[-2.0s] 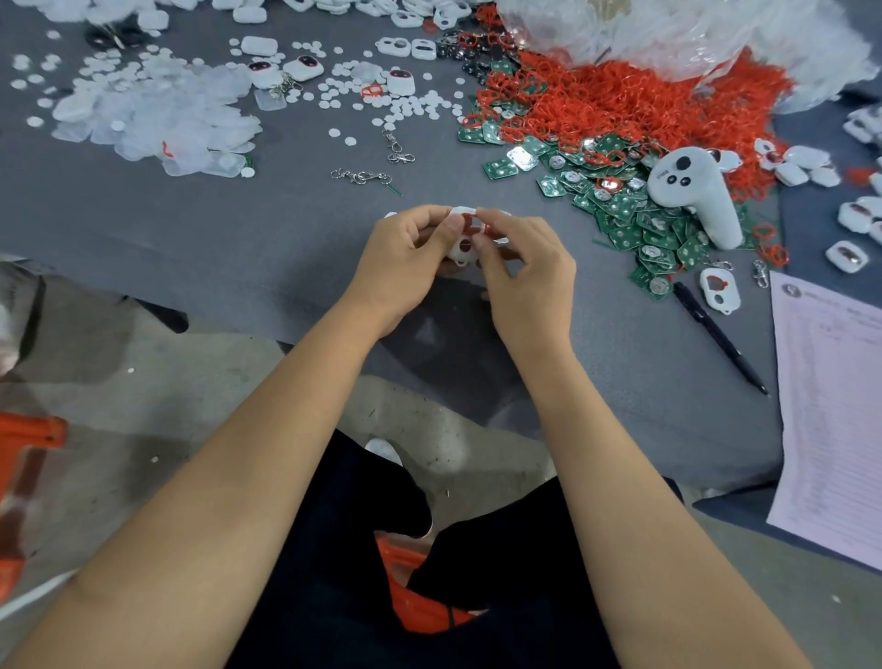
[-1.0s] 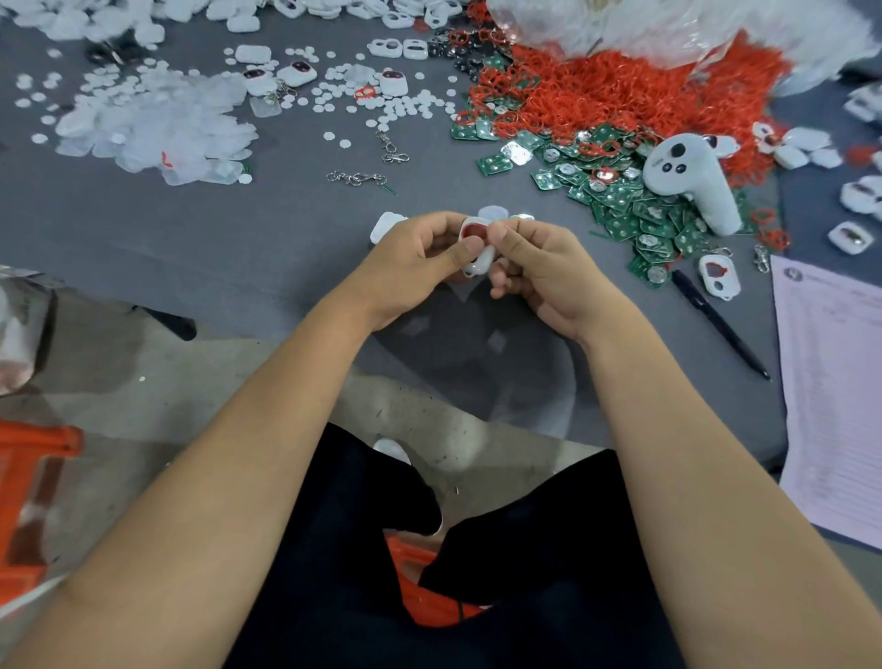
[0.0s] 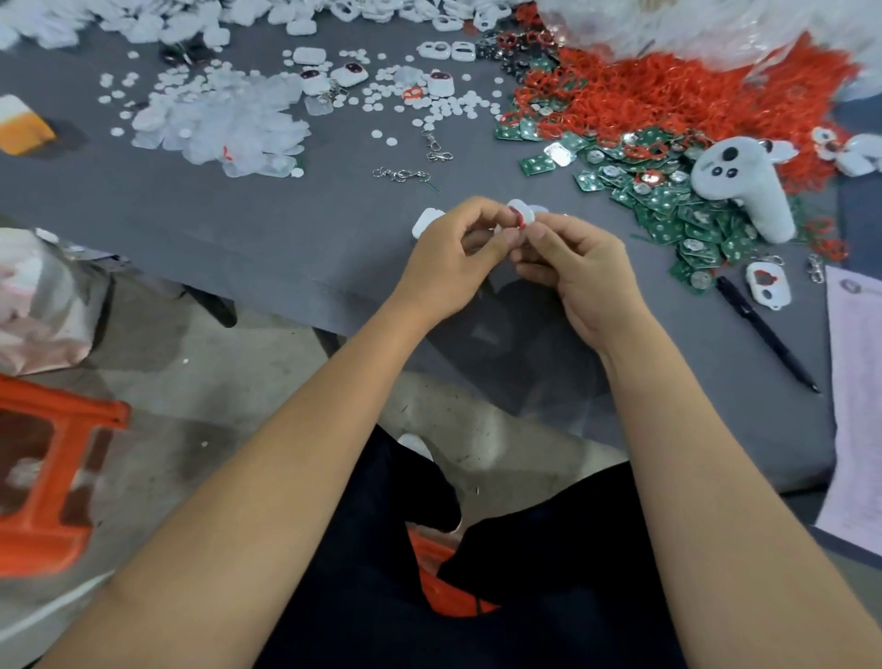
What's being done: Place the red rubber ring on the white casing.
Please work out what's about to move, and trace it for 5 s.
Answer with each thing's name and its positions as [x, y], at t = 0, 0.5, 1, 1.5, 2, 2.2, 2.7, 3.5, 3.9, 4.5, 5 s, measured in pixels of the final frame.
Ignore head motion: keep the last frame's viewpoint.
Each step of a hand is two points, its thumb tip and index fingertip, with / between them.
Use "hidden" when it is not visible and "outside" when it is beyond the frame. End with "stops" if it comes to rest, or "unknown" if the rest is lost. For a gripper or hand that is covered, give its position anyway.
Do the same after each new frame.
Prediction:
white casing with oval window: [520, 221] [514, 228] [516, 230] [516, 223] [512, 224] [511, 223] [508, 238] [508, 237] [508, 236] [506, 238] [499, 237]
left hand: [509, 236]/[510, 229] [508, 228]/[513, 227] [504, 229]/[506, 231] [512, 231]/[496, 216] [522, 229]/[511, 218] [519, 223]/[515, 225] [526, 226]/[513, 243] [497, 229]/[513, 233] [498, 234]/[515, 237] [497, 237]/[509, 242] [501, 223]/[504, 242]
right hand: [533, 231]/[517, 227] [523, 243]/[518, 230] [519, 245]/[513, 246] [528, 241]/[520, 239] [527, 236]/[515, 234] [529, 235]/[527, 220] [532, 248]/[518, 219] [531, 244]/[527, 217] [529, 245]/[522, 219] [529, 247]/[520, 222] [523, 241]/[514, 217]

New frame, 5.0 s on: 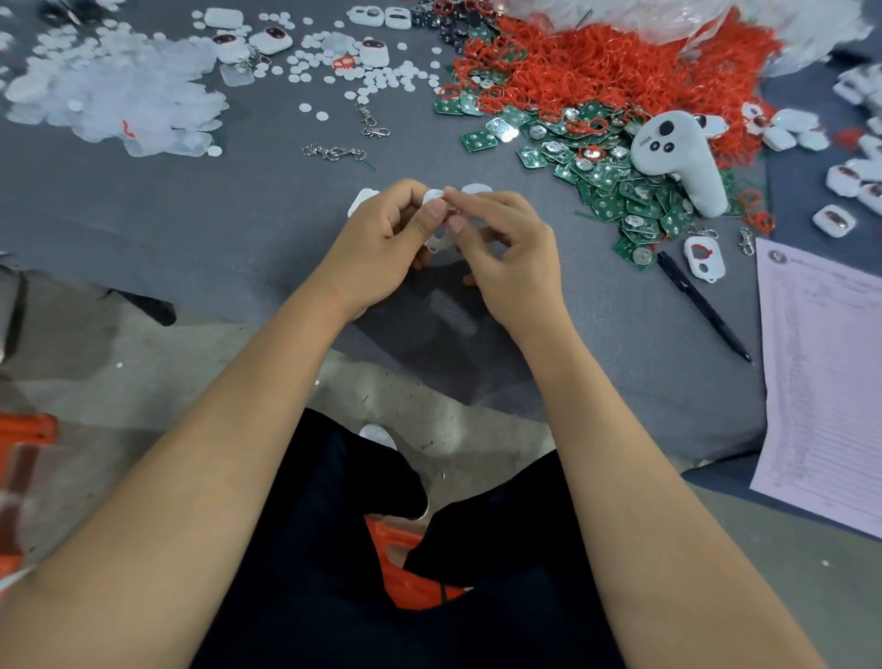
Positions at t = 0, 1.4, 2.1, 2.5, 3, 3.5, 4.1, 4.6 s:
white casing with oval window: [438, 218] [449, 227] [454, 220] [393, 175] [411, 171] [383, 180] [397, 191] [428, 213]
red rubber ring: hidden [448, 214] [458, 212] [391, 162] [406, 161] [376, 178] [396, 179] [415, 206]
left hand: [439, 203]/[443, 224] [454, 228]/[456, 212] [446, 216]/[459, 204] [378, 169]/[394, 163] [397, 181]/[395, 161] [423, 181]/[385, 166] [399, 166]/[428, 171] [431, 197]/[426, 198]
right hand: [463, 221]/[453, 196] [469, 217]/[456, 231] [471, 223]/[461, 219] [471, 220]/[462, 214] [442, 215]/[442, 215] [464, 232]/[458, 216] [484, 222]/[476, 215] [483, 222]/[469, 218]

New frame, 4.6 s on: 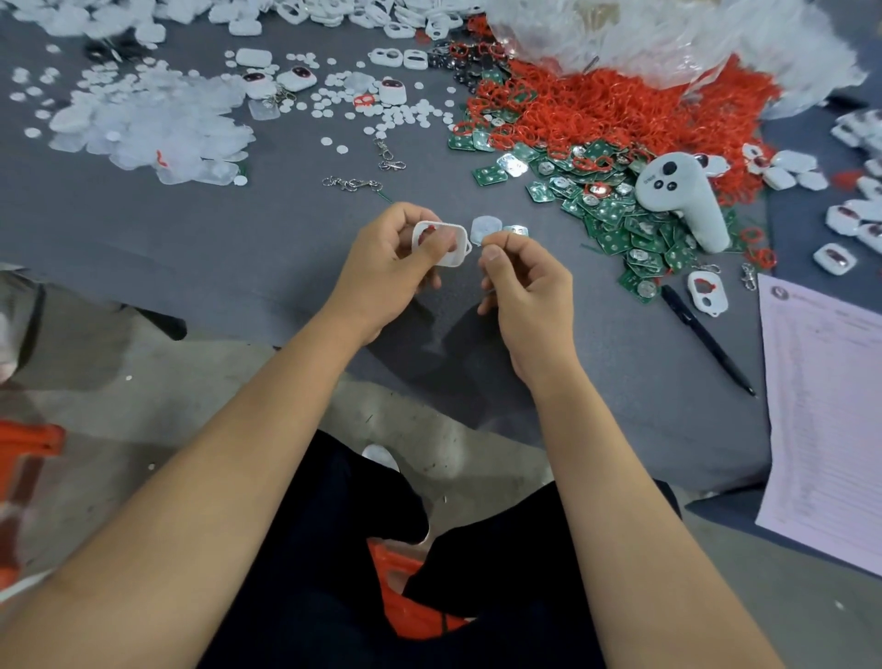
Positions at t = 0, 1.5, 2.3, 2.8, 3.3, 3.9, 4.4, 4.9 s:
white casing with oval window: [441, 244] [464, 250] [466, 255] [452, 242] [460, 241] [449, 225] [448, 224] [436, 214]
red rubber ring: [429, 237] [452, 246] [457, 250] [443, 239] [453, 233] [438, 224] [438, 223] [427, 215]
green circuit board: [515, 232] [515, 232] [515, 232] [515, 232] [515, 232] [516, 236] [524, 252] [523, 256]
left hand: [444, 230]/[439, 230] [454, 248]/[463, 247] [457, 258]/[468, 254] [449, 251]/[458, 244] [453, 238]/[462, 240] [416, 223]/[445, 218] [419, 220]/[440, 217] [413, 212]/[429, 200]
right hand: [493, 254]/[480, 250] [482, 257]/[481, 256] [480, 264]/[490, 277] [476, 261]/[475, 249] [485, 255]/[484, 243] [515, 241]/[533, 221] [534, 260]/[539, 254] [464, 262]/[486, 242]

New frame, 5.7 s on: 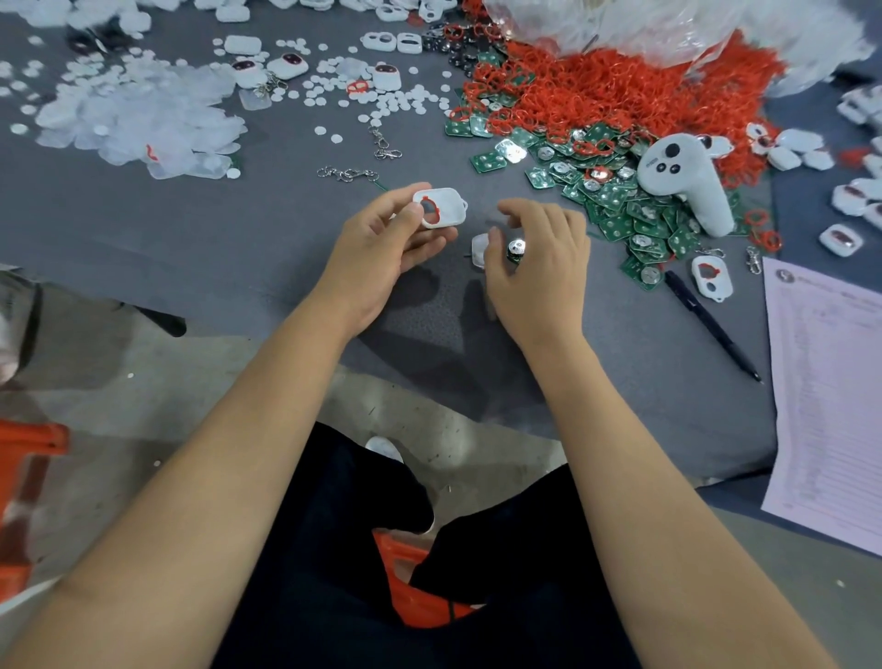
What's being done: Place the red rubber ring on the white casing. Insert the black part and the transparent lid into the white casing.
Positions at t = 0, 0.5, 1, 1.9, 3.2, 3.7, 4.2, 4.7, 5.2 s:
white casing with oval window: [440, 208] [438, 203] [396, 191] [381, 201] [423, 86] [434, 63] [434, 58] [437, 53] [469, 58]
red rubber ring: [430, 210] [429, 205] [385, 194] hidden [416, 89] [429, 65] [428, 60] [431, 56] [461, 59]
left hand: [414, 212]/[432, 192] [414, 201]/[431, 184] [370, 190]/[389, 181] [362, 190]/[372, 190] [402, 85]/[411, 79] [418, 58]/[424, 58] [418, 55]/[425, 48] [421, 50]/[429, 43] [449, 55]/[462, 53]
right hand: [499, 232]/[505, 211] [517, 233]/[516, 211] [583, 233]/[571, 218] [655, 251]/[595, 271] [490, 100]/[482, 122] [467, 53]/[467, 48] [459, 48]/[452, 52] [461, 53]/[468, 62] [514, 45]/[501, 42]

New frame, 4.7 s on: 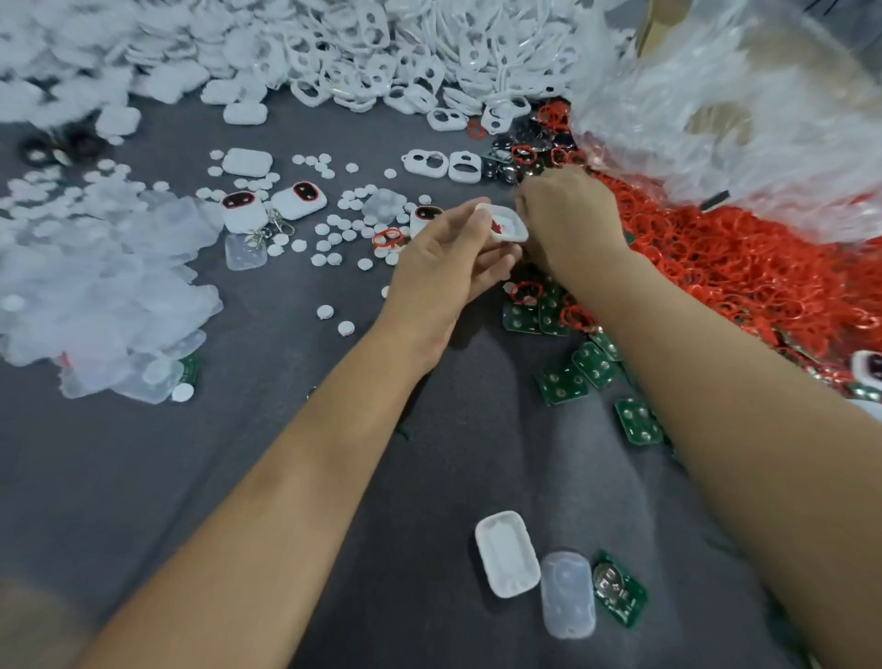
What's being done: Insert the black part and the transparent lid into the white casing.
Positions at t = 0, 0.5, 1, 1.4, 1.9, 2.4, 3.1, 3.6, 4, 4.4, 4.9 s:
white casing with oval window: [504, 223] [551, 242] [587, 269] [580, 270] [572, 266] [577, 269] [574, 335] [548, 431] [544, 480] [531, 463] [529, 465]
red rubber ring: [495, 226] [540, 242] [573, 266] [572, 269] [568, 267] [572, 270] [559, 333] [535, 430] [529, 477] [516, 459] [511, 458]
black oval part: hidden [631, 271] [677, 291] [671, 287] [680, 300] [675, 298] [625, 373] [658, 518] [633, 511] [632, 524] [613, 523]
left hand: [482, 218]/[494, 208] [523, 237]/[542, 231] [556, 259]/[575, 249] [557, 263]/[576, 258] [557, 266]/[573, 257] [558, 271]/[578, 265] [547, 324]/[566, 313] [524, 423]/[545, 411] [518, 473]/[539, 449] [498, 456]/[529, 434] [484, 448]/[533, 441]
right hand: [534, 199]/[540, 204] [630, 254]/[611, 246] [687, 290]/[678, 263] [635, 298]/[617, 261] [640, 298]/[647, 269] [634, 304]/[622, 277] [628, 390]/[640, 381] [645, 527]/[682, 529] [625, 527]/[655, 520] [618, 532]/[662, 544] [616, 539]/[630, 527]

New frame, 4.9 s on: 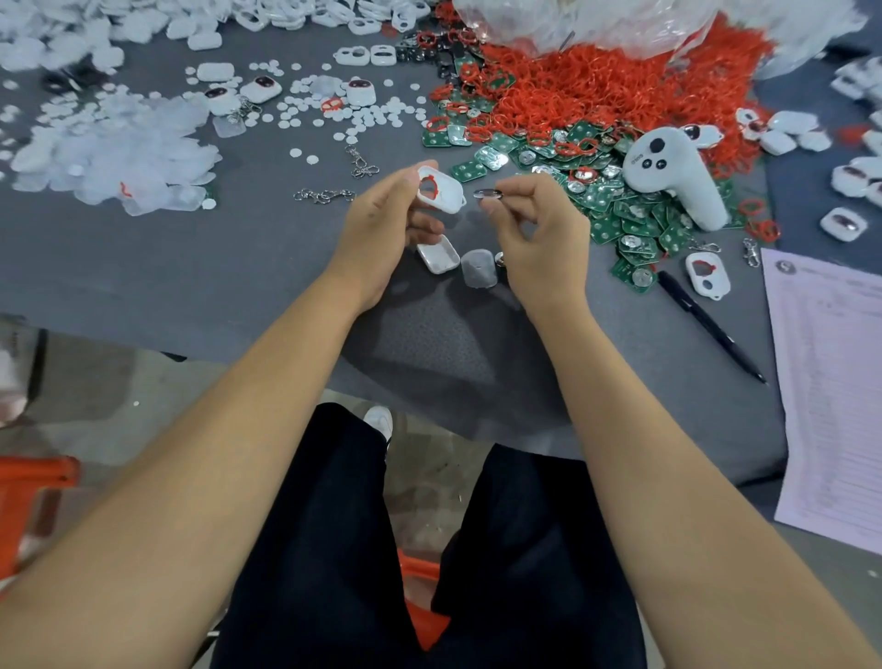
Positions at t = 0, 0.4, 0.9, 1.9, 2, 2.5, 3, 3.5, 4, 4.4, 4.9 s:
white casing with oval window: [441, 190] [443, 199] [437, 200] [443, 199] [447, 198] [440, 203] [446, 206] [447, 205] [429, 194] [415, 230] [422, 240]
black oval part: [488, 194] [475, 197] [438, 183] [441, 187] [442, 185] [438, 191] [443, 195] [447, 195] [426, 183] [408, 219] [414, 229]
green circuit board: [500, 262] [500, 262] [500, 262] [500, 262] [500, 262] [500, 262] [500, 262] [500, 262] [500, 262] [500, 262] [518, 262]
left hand: [410, 182]/[439, 172] [417, 186]/[440, 181] [413, 165]/[425, 197] [426, 181]/[439, 187] [433, 196]/[442, 185] [429, 193]/[444, 189] [435, 200]/[444, 191] [432, 203]/[444, 188] [415, 197]/[427, 179] [406, 218]/[401, 219] [416, 228]/[435, 230]
right hand: [490, 201]/[500, 197] [490, 204]/[484, 203] [454, 177]/[447, 177] [451, 182]/[451, 191] [456, 180]/[456, 189] [451, 192]/[445, 189] [457, 195]/[451, 192] [460, 202]/[456, 202] [538, 207]/[521, 214] [551, 258]/[539, 247] [519, 256]/[531, 254]

